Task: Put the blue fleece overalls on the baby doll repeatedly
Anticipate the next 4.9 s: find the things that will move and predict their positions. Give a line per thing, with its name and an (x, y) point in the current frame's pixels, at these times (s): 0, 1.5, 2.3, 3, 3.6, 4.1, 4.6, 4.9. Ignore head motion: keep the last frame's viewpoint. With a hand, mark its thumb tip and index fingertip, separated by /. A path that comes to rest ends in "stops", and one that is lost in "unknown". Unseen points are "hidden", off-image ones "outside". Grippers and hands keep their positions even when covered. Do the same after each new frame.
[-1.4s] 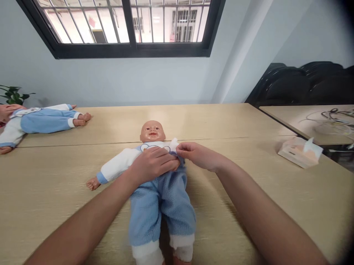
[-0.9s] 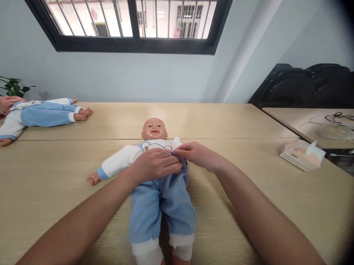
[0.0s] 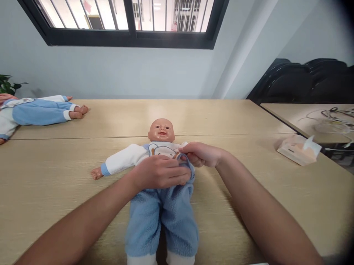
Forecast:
baby doll in white top: (163, 171) (162, 168) (162, 168) (158, 172) (159, 168) (159, 168) (162, 160) (163, 163)
blue fleece overalls: (163, 199) (164, 195) (163, 196) (159, 193) (156, 190) (159, 188) (166, 178) (167, 181)
left hand: (183, 178)/(186, 177) (180, 165)/(182, 158) (182, 170)/(191, 172) (164, 142)/(166, 129) (158, 133)/(159, 122) (167, 137)/(166, 125) (181, 152)/(187, 145) (195, 164)/(199, 164)
right hand: (177, 149)/(186, 157) (195, 156)/(201, 161) (184, 137)/(183, 141) unknown

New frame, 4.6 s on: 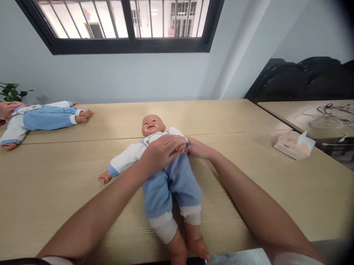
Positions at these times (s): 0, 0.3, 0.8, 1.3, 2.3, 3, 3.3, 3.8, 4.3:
baby doll in white top: (164, 158) (165, 161) (163, 161) (162, 164) (157, 161) (155, 165) (156, 163) (152, 167) (155, 164)
blue fleece overalls: (169, 175) (169, 177) (168, 179) (167, 176) (158, 175) (157, 176) (156, 176) (153, 180) (155, 176)
left hand: (181, 149)/(187, 143) (195, 160)/(199, 160) (161, 219)/(157, 218) (151, 220)/(152, 218) (129, 231)/(129, 233) (132, 229)/(134, 233) (116, 236)/(116, 246) (137, 257)/(142, 249) (163, 251)/(168, 241)
right hand: (178, 148)/(177, 147) (188, 135)/(183, 146) (190, 143)/(184, 140) (188, 146)/(186, 142) (143, 260)/(139, 248) outside/(130, 255) (129, 254)/(125, 253) (163, 247)/(159, 242) (175, 221)/(171, 221)

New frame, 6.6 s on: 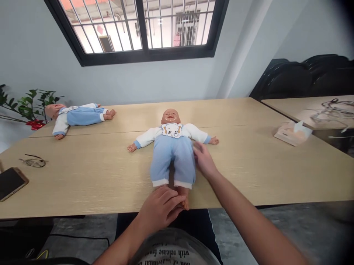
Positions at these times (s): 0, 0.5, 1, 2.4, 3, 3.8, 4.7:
left hand: (179, 205)/(185, 197) (178, 205)/(184, 199) (177, 204)/(185, 199) (164, 160)/(156, 143) (159, 136)/(158, 135) (167, 148)/(162, 154) (147, 135)/(146, 129)
right hand: (193, 149)/(194, 141) (189, 138)/(189, 137) (189, 138)/(191, 138) (178, 153)/(171, 149) (179, 137)/(173, 130) (172, 153)/(168, 153) (190, 135)/(190, 129)

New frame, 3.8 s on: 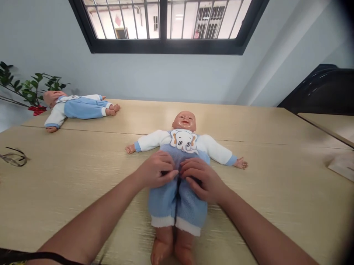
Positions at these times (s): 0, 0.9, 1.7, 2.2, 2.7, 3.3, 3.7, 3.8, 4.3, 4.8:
left hand: (179, 171)/(170, 177) (152, 143)/(152, 134) (162, 142)/(161, 137) (164, 144)/(168, 139) (166, 167)/(175, 164) (167, 157)/(175, 160) (170, 155)/(173, 152) (169, 153)/(166, 147) (170, 153)/(172, 145) (174, 174)/(179, 171)
right hand: (186, 180)/(180, 179) (209, 151)/(209, 142) (202, 149)/(200, 141) (200, 149)/(196, 140) (196, 167)/(186, 155) (199, 157)/(193, 153) (201, 155)/(195, 145) (201, 154)/(196, 143) (199, 154)/(194, 142) (197, 168)/(190, 160)

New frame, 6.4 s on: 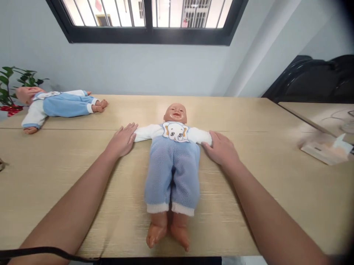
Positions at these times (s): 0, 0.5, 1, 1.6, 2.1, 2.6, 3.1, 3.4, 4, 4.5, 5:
baby doll in white top: (175, 151) (172, 148) (192, 123) (242, 117) (256, 115) (254, 110) stops
blue fleece overalls: (174, 166) (169, 162) (185, 126) (233, 116) (249, 115) (249, 112) stops
baby doll in white top: (55, 105) (55, 105) (55, 105) (55, 105) (55, 105) (55, 105) (60, 99) (62, 99) (86, 113) (141, 147) (133, 155)
blue fleece overalls: (65, 105) (65, 105) (65, 105) (65, 105) (65, 105) (65, 105) (68, 102) (71, 102) (101, 119) (148, 160) (136, 173)
left hand: (136, 134)/(138, 125) (143, 134)/(142, 120) (128, 130)/(123, 123) (132, 135)/(130, 131) (130, 131)/(128, 129) (105, 115)/(101, 109) (101, 104)/(104, 101) (102, 109)/(105, 108) (123, 150)/(128, 141) (138, 232)/(145, 229) (119, 263)/(123, 260)
right hand: (203, 142)/(207, 133) (173, 168)/(162, 154) (186, 122)/(188, 117) (236, 107)/(238, 106) (239, 105)/(244, 102) (208, 130)/(207, 123) (208, 131)/(207, 131) (208, 130)/(207, 131) (209, 128)/(206, 132) (198, 147)/(194, 148) (176, 216)/(161, 187)

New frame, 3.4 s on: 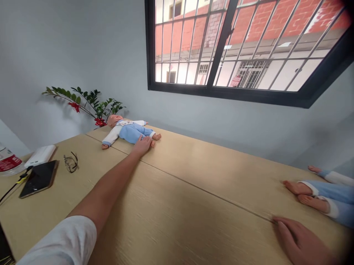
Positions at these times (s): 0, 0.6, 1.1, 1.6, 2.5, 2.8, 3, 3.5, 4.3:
baby doll in white top: (129, 131) (146, 166) (192, 245) outside (193, 226) (192, 232) (186, 239) (180, 240) (181, 263)
blue fleece overalls: (133, 133) (155, 166) (188, 243) outside (187, 220) (185, 223) (179, 227) (176, 228) (177, 254)
left hand: (150, 143)/(153, 142) (157, 205)/(166, 198) outside unknown
right hand: (276, 224)/(272, 222) (284, 227)/(274, 227) outside/(256, 257) outside (212, 207)/(216, 210) (222, 215)/(226, 214) (226, 212)/(226, 213) (216, 212)/(218, 215) outside

